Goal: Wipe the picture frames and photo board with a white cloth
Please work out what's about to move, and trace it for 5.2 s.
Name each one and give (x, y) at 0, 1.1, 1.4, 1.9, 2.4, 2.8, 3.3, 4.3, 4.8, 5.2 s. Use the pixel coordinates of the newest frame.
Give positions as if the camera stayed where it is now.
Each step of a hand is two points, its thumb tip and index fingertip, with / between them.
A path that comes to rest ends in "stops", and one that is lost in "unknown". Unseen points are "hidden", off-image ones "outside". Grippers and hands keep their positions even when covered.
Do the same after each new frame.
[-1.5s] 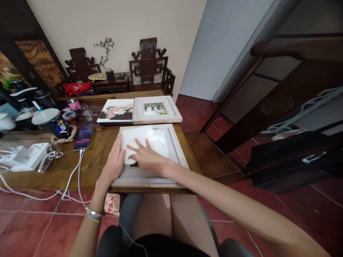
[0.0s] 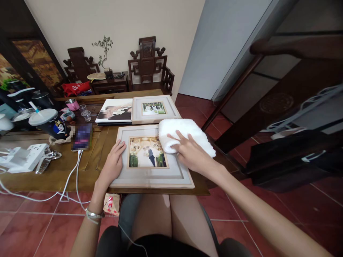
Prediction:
white fluffy cloth: (183, 136) (182, 142) (188, 160) (160, 127) (165, 167) (155, 131) (153, 165) (151, 168) (137, 126) (162, 125)
left hand: (122, 154)/(129, 145) (122, 154)/(128, 145) (122, 153)/(128, 145) (122, 152)/(129, 145) (122, 153)/(129, 145) (122, 154)/(129, 146) (123, 150)/(125, 139) (123, 150)/(126, 142) (120, 157)/(132, 149) (120, 156)/(132, 149)
right hand: (185, 154)/(169, 150) (181, 159)/(168, 154) (190, 186)/(172, 182) (164, 141)/(150, 138) (166, 196)/(148, 191) (154, 146)/(141, 141) (157, 190)/(137, 188) (148, 198)/(140, 195) (138, 140)/(129, 140) (163, 137)/(153, 138)

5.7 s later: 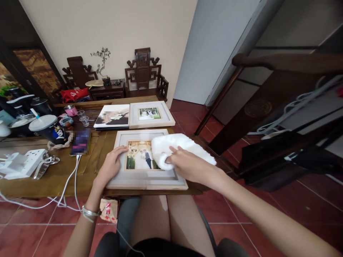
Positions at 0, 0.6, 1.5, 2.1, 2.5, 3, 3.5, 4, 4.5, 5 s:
white fluffy cloth: (179, 150) (184, 161) (181, 161) (156, 129) (165, 166) (149, 132) (152, 173) (135, 134) (169, 167) (156, 168)
left hand: (118, 157)/(129, 151) (120, 156)/(128, 149) (123, 155)/(128, 148) (123, 156)/(129, 148) (123, 155)/(129, 149) (122, 156)/(128, 149) (123, 154)/(128, 148) (118, 151)/(113, 138) (124, 154)/(124, 147) (122, 157)/(127, 148)
right hand: (185, 166)/(171, 170) (189, 181)/(171, 181) (184, 182)/(165, 178) (156, 142)/(145, 138) (166, 188)/(152, 188) (152, 147)/(139, 143) (159, 196)/(141, 197) (131, 147)/(123, 144) (168, 190)/(157, 192) (154, 194)/(144, 193)

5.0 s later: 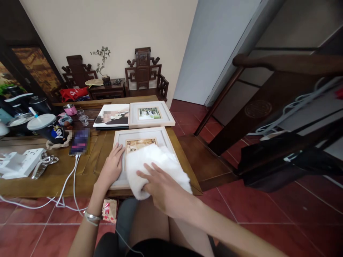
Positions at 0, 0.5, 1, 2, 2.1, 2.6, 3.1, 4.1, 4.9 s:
white fluffy cloth: (155, 168) (142, 125) (164, 127) (177, 159) (180, 175) (160, 126) (164, 161) (160, 169) (161, 167)
right hand: (154, 195)/(143, 194) (142, 142)/(136, 143) (167, 139)/(156, 139) (181, 181)/(162, 177) (188, 199)/(164, 195) (162, 138)/(150, 134) (182, 181)/(154, 177) (160, 193)/(143, 188) (170, 189)/(147, 190)

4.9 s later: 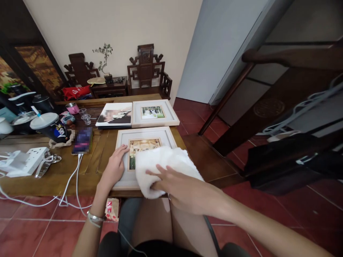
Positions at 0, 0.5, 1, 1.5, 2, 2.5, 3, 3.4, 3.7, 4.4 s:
white fluffy cloth: (165, 168) (158, 130) (163, 170) (138, 136) (162, 168) (178, 170) (177, 174) stops
left hand: (121, 158)/(130, 150) (125, 157)/(130, 148) (125, 154)/(129, 145) (121, 151)/(117, 137) (124, 154)/(125, 142) (119, 157)/(129, 148) (121, 163)/(125, 153) stops
right hand: (175, 192)/(150, 191) (160, 145)/(144, 139) (170, 194)/(148, 195) (130, 148)/(124, 143) (163, 191)/(149, 192) (186, 199)/(161, 194) (182, 201)/(165, 199) (182, 200)/(167, 200) stops

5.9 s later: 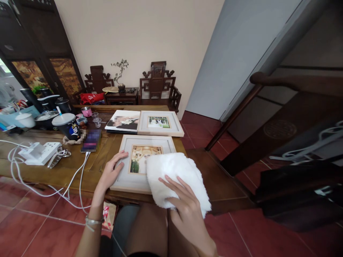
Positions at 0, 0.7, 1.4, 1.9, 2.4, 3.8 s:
white fluffy cloth: (177, 181) (175, 161) (174, 144) (172, 149) (171, 179) (148, 169)
left hand: (124, 162)/(129, 155) (124, 160)/(133, 154) (122, 163)/(132, 155) (123, 164)/(132, 154) (123, 164)/(132, 153) (123, 156)/(119, 142)
right hand: (178, 206)/(165, 208) (188, 182)/(175, 175) (179, 157)/(164, 156) (172, 161)/(159, 154) (181, 204)/(154, 201) (154, 192)/(135, 191)

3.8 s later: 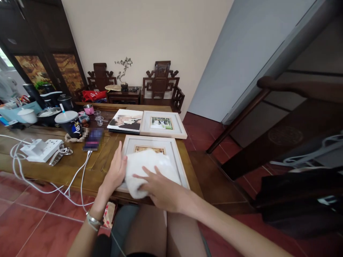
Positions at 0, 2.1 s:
white fluffy cloth: (151, 171) (185, 178)
picture frame with golden wedding photo: (150, 156) (156, 110)
left hand: (126, 156)/(122, 142) (124, 122)/(128, 122)
right hand: (157, 194)/(137, 192) (197, 129)/(183, 132)

